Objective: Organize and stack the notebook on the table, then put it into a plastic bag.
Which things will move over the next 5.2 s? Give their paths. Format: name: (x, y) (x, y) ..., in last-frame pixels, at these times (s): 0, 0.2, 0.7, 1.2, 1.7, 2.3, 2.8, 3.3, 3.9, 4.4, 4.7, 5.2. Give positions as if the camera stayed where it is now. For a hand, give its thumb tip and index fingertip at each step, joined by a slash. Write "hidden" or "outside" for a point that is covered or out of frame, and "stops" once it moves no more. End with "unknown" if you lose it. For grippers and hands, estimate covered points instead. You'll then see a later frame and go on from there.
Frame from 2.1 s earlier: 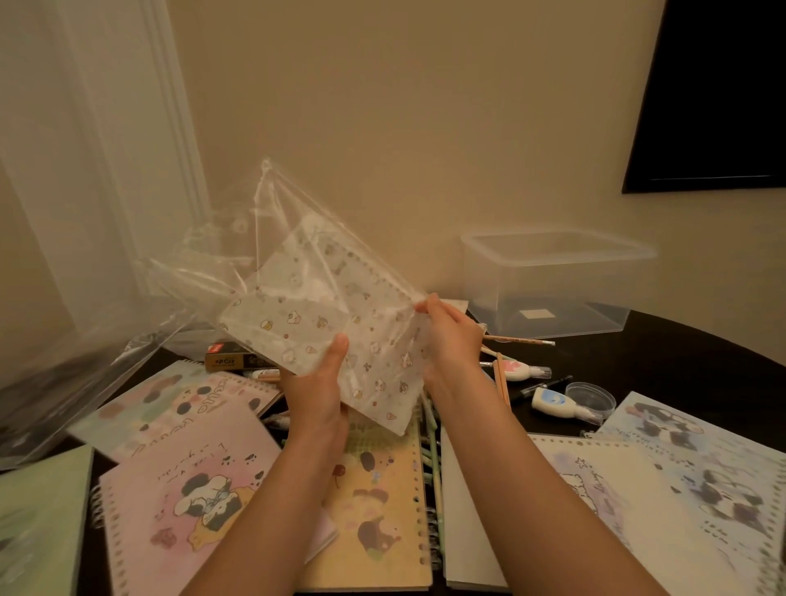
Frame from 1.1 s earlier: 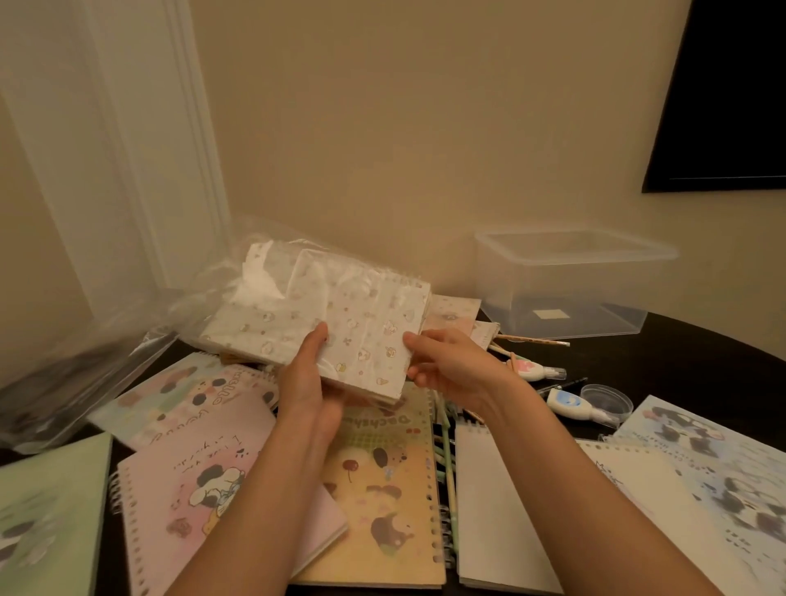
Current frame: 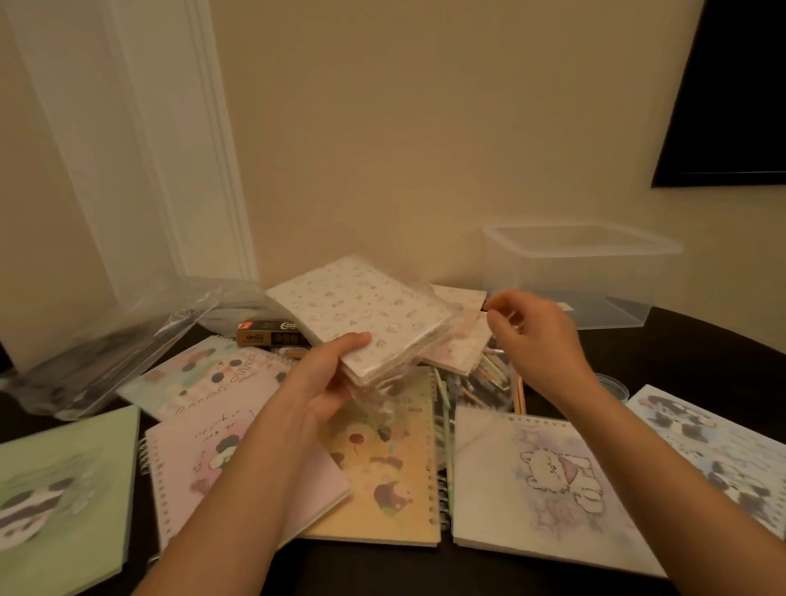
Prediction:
patterned notebooks in clear plastic bag: (361, 315) (363, 355) (362, 368) (366, 380) (361, 386) (364, 393) (366, 387) (367, 385) (366, 385) (366, 385) (374, 374) (396, 312)
left hand: (376, 342)/(373, 332) (356, 381)/(357, 371) (353, 395)/(329, 361) (374, 435)/(401, 430) (364, 413)/(399, 448) (328, 464)/(322, 475) (288, 410)/(291, 452) (291, 422)/(288, 445) (317, 425)/(346, 394) (325, 402)/(291, 389) (337, 389)/(335, 386) (341, 294)/(343, 297)
right hand: (488, 309)/(478, 308) (465, 348)/(445, 319) (463, 403)/(411, 392) (505, 436)/(455, 386) (472, 424)/(437, 412) (493, 370)/(470, 397) (472, 361)/(471, 384) (453, 383)/(454, 394) (457, 386)/(426, 377) (416, 432)/(424, 390) (422, 446)/(431, 382) (429, 368)/(438, 266)

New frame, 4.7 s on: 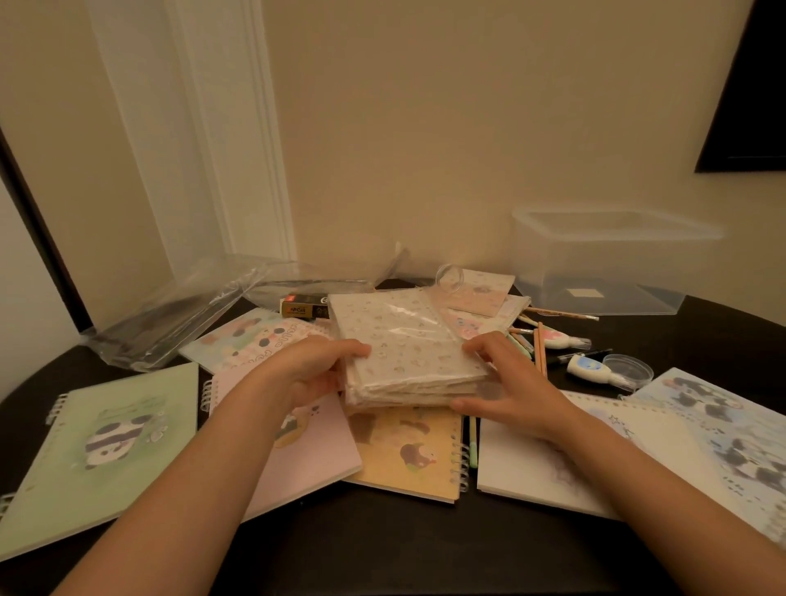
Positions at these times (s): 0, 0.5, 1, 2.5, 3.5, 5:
patterned notebooks in clear plastic bag: (405, 342) (428, 281) (445, 203) (596, 137) (605, 248) (594, 286)
left hand: (371, 353)/(369, 353) (379, 265)/(381, 267) (386, 190)/(406, 201) (542, 149)/(542, 150) (564, 246)/(572, 241) (560, 179)/(546, 187)
right hand: (447, 405)/(457, 351) (457, 331)/(468, 240) (497, 236)/(512, 180) (675, 111)/(659, 135) (648, 246)/(662, 253) (564, 196)/(562, 204)

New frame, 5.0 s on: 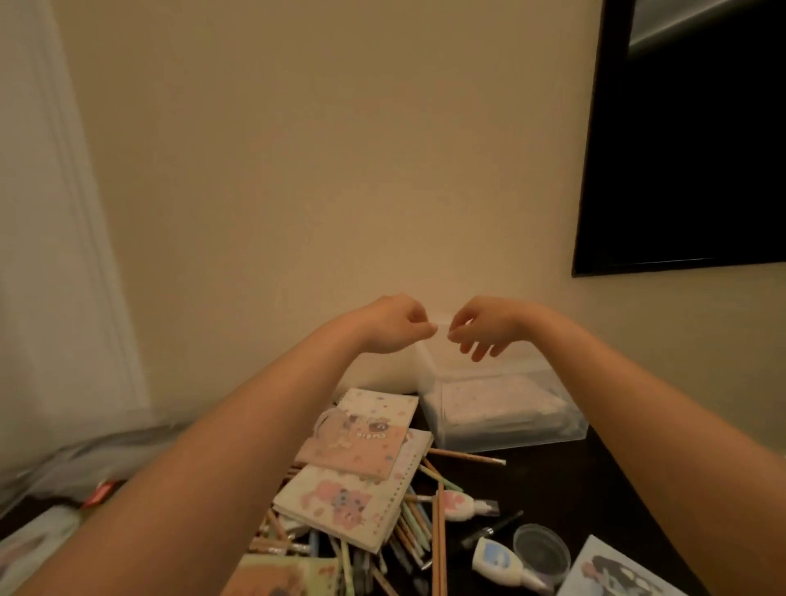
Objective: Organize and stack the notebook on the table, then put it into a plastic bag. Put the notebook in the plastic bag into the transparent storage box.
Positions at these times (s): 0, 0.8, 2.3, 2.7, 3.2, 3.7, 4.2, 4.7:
yellow dachshund spiral notebook: (282, 578) outside (313, 440) (253, 418) (232, 467) (225, 476) (228, 480) (219, 479)
peach and cream spiral notebook: (360, 433) (360, 433) (360, 433) (360, 433) (360, 433) (361, 428) (365, 458) (366, 452)
left hand: (437, 322)/(428, 323) outside/(175, 590) (175, 517)/(150, 495) (136, 564)/(202, 462) (146, 520)/(156, 490) (127, 523)/(142, 496) (139, 527)/(147, 497) (128, 524)/(143, 501)
right hand: (447, 335)/(449, 337) outside/(313, 575) (304, 532)/(297, 497) outside/(208, 553) outside/(213, 546) (312, 489)/(347, 448) (314, 538)/(352, 492) (291, 532)/(329, 486)

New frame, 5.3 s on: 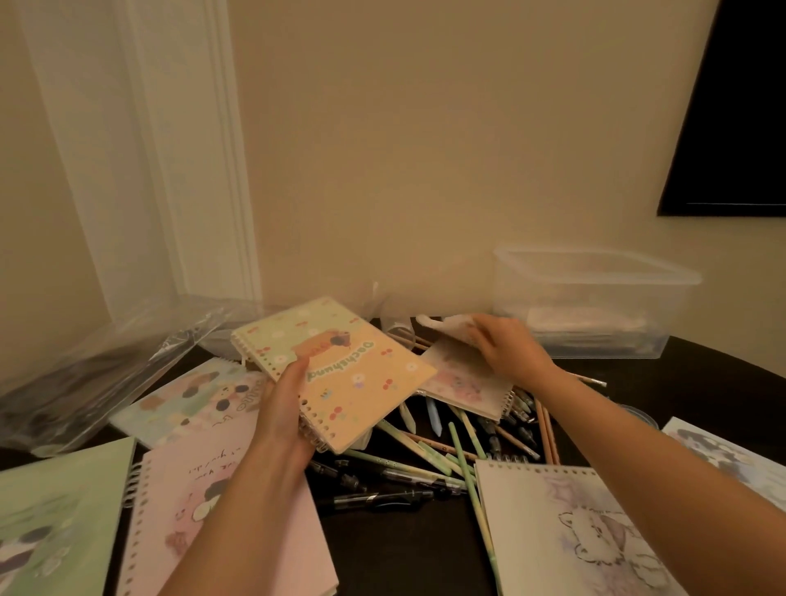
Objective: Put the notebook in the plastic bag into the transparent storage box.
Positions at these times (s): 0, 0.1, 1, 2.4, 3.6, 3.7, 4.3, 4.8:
yellow dachshund spiral notebook: (334, 369) (340, 370) (371, 424) (318, 386) (318, 332) (315, 335) (305, 344) hidden
peach and cream spiral notebook: (457, 329) (470, 314) (386, 366) (331, 359) (368, 367) (346, 356) (324, 357) hidden
white cartoon cats spiral notebook: (467, 379) (467, 379) (467, 379) (459, 336) (430, 380) (416, 374) (398, 374) (309, 319)
left hand: (310, 355)/(313, 347) (318, 356)/(321, 348) (337, 339)/(394, 356) (308, 359)/(305, 351) (369, 356)/(354, 327) (364, 346)/(358, 325) (361, 367)/(354, 349) (288, 327)/(279, 315)
right hand: (468, 328)/(469, 340) (491, 308)/(494, 321) (389, 410)/(368, 384) (478, 342)/(476, 341) (401, 255)/(402, 276) (383, 249)/(389, 276) (346, 283)/(355, 294) (385, 313)/(374, 319)

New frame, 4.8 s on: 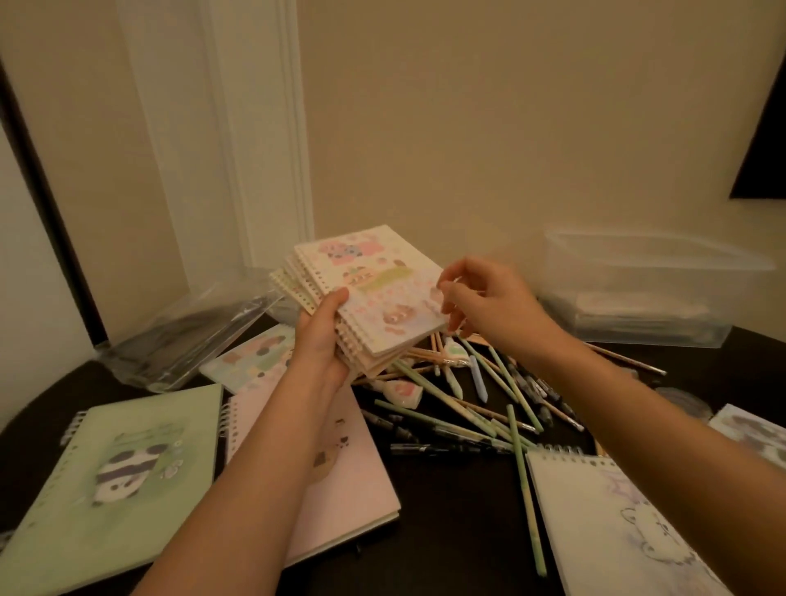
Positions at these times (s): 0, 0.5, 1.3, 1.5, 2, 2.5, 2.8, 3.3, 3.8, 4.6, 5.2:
white cartoon cats spiral notebook: (375, 285) (296, 321) (332, 302) (377, 294) (431, 329) (430, 366) (408, 386) hidden hidden hidden hidden
pink puppy spiral notebook: (313, 457) (313, 457) (406, 404) (486, 348) (573, 319) (521, 313) (487, 339) (470, 367) (420, 435) (449, 470) (440, 463)
left hand: (350, 295)/(341, 286) (260, 330)/(274, 322) (291, 312)/(314, 305) (332, 301)/(353, 292) (382, 328)/(375, 311) (416, 345)/(414, 328) (410, 334)/(426, 332) (411, 365)/(412, 332) (385, 392)/(343, 348) (423, 448)/(393, 362) (417, 416)/(381, 356)
right hand: (442, 283)/(433, 288) (376, 416)/(374, 411) (428, 357)/(418, 356) (515, 327)/(505, 326) (610, 319)/(601, 312) (559, 295)/(544, 293) (521, 306)/(514, 303) (486, 362)/(475, 328) (446, 423)/(471, 354) (484, 428)/(475, 344) (467, 403)/(477, 343)

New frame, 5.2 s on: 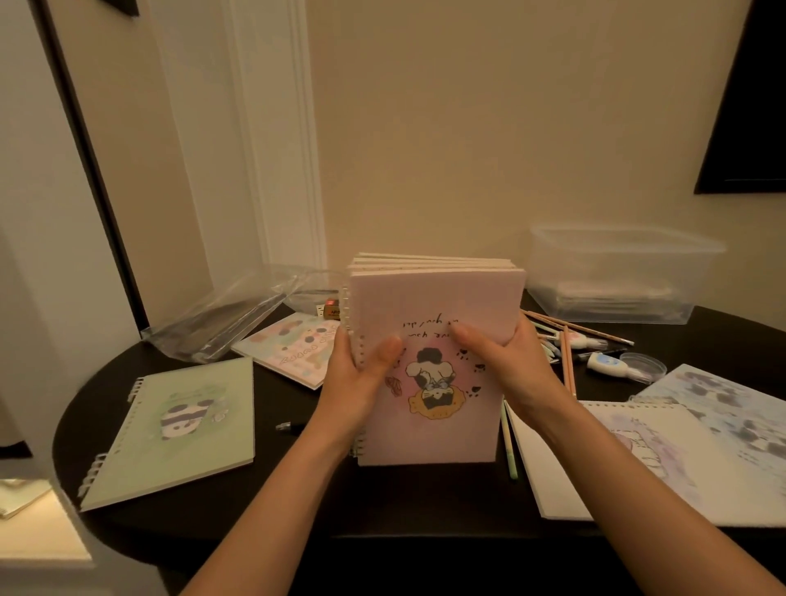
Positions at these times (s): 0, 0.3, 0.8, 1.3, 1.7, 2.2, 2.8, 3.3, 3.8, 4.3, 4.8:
pink puppy spiral notebook: (430, 369) (430, 362) (472, 281) (488, 283) (467, 294) (430, 295) (410, 291) (424, 319) (449, 299) (538, 289) (537, 286)
left hand: (413, 338)/(387, 313) (402, 330)/(384, 306) (404, 230)/(397, 252) (451, 285)/(449, 286) (418, 286)/(433, 296) (392, 291)/(383, 298) (367, 288)/(379, 296) (383, 300)/(389, 310) (355, 273)/(374, 289) (432, 282)/(417, 254) (431, 270)/(425, 268)
right hand: (450, 334)/(460, 298) (447, 336)/(462, 294) (486, 239)/(506, 221) (513, 269)/(529, 274) (491, 282)/(511, 283) (454, 283)/(463, 281) (481, 281)/(466, 286) (473, 315)/(468, 315) (493, 296)/(492, 292) (562, 301)/(571, 309) (563, 301)/(568, 308)

